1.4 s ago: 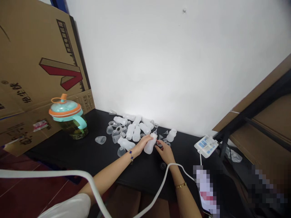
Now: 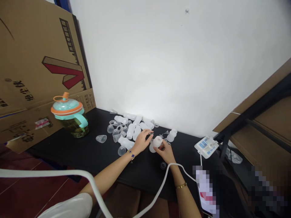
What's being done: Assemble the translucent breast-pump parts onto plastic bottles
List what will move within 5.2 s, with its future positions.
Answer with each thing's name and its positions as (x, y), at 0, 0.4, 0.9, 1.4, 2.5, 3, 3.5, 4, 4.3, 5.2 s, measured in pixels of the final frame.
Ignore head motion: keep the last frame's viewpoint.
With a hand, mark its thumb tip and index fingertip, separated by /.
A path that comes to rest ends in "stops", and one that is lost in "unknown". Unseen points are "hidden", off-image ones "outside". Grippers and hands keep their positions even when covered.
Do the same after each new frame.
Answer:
frosted plastic bottle with nipple top: (156, 144) (155, 145) (155, 145) (154, 145) (154, 145) (154, 145) (154, 146) (156, 144) (160, 141) (162, 139)
clear dome cap: hidden hidden hidden hidden hidden (134, 129) (140, 128) (153, 136) (154, 136) (149, 130)
frosted plastic bottle body: (131, 131) (131, 131) (131, 131) (131, 131) (139, 136) (139, 136) (139, 136) hidden hidden hidden
left hand: (153, 135)/(155, 132) (143, 129)/(145, 126) (127, 125)/(123, 121) (129, 125)/(124, 125) (134, 133)/(137, 128) (135, 131)/(137, 127) (145, 128)/(143, 125) (151, 137)/(149, 132) (153, 137)/(152, 133) (147, 130)/(147, 127)
right hand: (154, 147)/(156, 140) (154, 149)/(155, 141) (153, 151)/(155, 142) (153, 150)/(155, 142) (153, 151)/(155, 142) (153, 150)/(155, 141) (152, 151)/(155, 141) (154, 148)/(156, 143) (159, 142)/(159, 140) (162, 141)/(163, 135)

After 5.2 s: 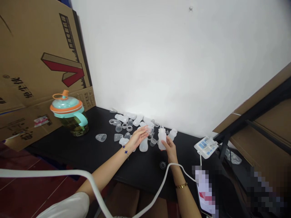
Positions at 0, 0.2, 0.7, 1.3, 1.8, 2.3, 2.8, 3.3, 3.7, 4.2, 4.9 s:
left hand: (147, 129)/(148, 126) (146, 129)/(147, 128) (143, 126)/(144, 128) (147, 128)/(146, 128) (149, 131)/(148, 129) (150, 131)/(149, 130) (150, 131)/(148, 130) (150, 131)/(148, 130) (150, 131)/(148, 131) (149, 130)/(147, 133) (150, 132)/(150, 129)

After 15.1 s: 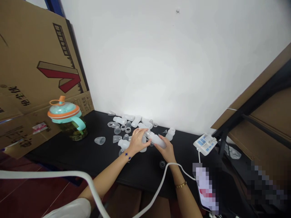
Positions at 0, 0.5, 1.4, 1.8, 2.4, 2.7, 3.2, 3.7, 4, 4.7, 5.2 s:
frosted plastic bottle with nipple top: (157, 140) (157, 140) (157, 141) (157, 141) (156, 142) (156, 141) (167, 136) (169, 136) (186, 136) (185, 139) (185, 140)
clear dome cap: (149, 134) (149, 136) (149, 136) (149, 137) (148, 136) (149, 135) (171, 128) (175, 129) (191, 133) (190, 135) (189, 135)
left hand: (149, 139)/(149, 130) (150, 138)/(148, 131) (150, 140)/(150, 129) (150, 139)/(148, 127) (149, 139)/(147, 129) (151, 140)/(147, 126) (152, 139)/(152, 137) (152, 141)/(152, 140) stops
right hand: (156, 143)/(158, 136) (160, 144)/(158, 137) (156, 144)/(158, 137) (157, 143)/(158, 136) (155, 144)/(156, 137) (155, 144)/(157, 137) (165, 138)/(165, 133) (166, 138)/(168, 132) (180, 136)/(185, 134) (181, 139)/(186, 139) (188, 141)/(197, 135)

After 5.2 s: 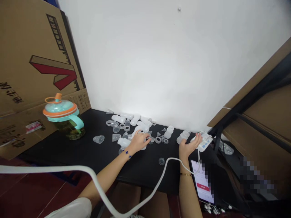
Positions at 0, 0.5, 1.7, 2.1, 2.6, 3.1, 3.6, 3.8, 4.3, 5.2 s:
clear silicone nipple: (166, 141) (166, 140) (166, 140) (165, 139) (161, 140) (156, 139) (155, 140) (155, 140) (157, 139) (162, 136)
left hand: (150, 138)/(150, 138) (152, 143)/(155, 138) (148, 142)/(155, 140) (148, 139)/(155, 137) (151, 140)/(154, 135) (153, 141)/(155, 137) (153, 141)/(153, 134) (153, 141)/(153, 133) (153, 140)/(152, 133) (152, 138)/(150, 132)
right hand: (186, 139)/(195, 133) (168, 142)/(164, 138) (165, 139)/(164, 139) (163, 138)/(163, 139) (160, 140)/(159, 140) (158, 141)/(157, 142) (157, 140)/(155, 141) (157, 140)/(156, 141) (159, 138)/(158, 140) (161, 136)/(162, 137)

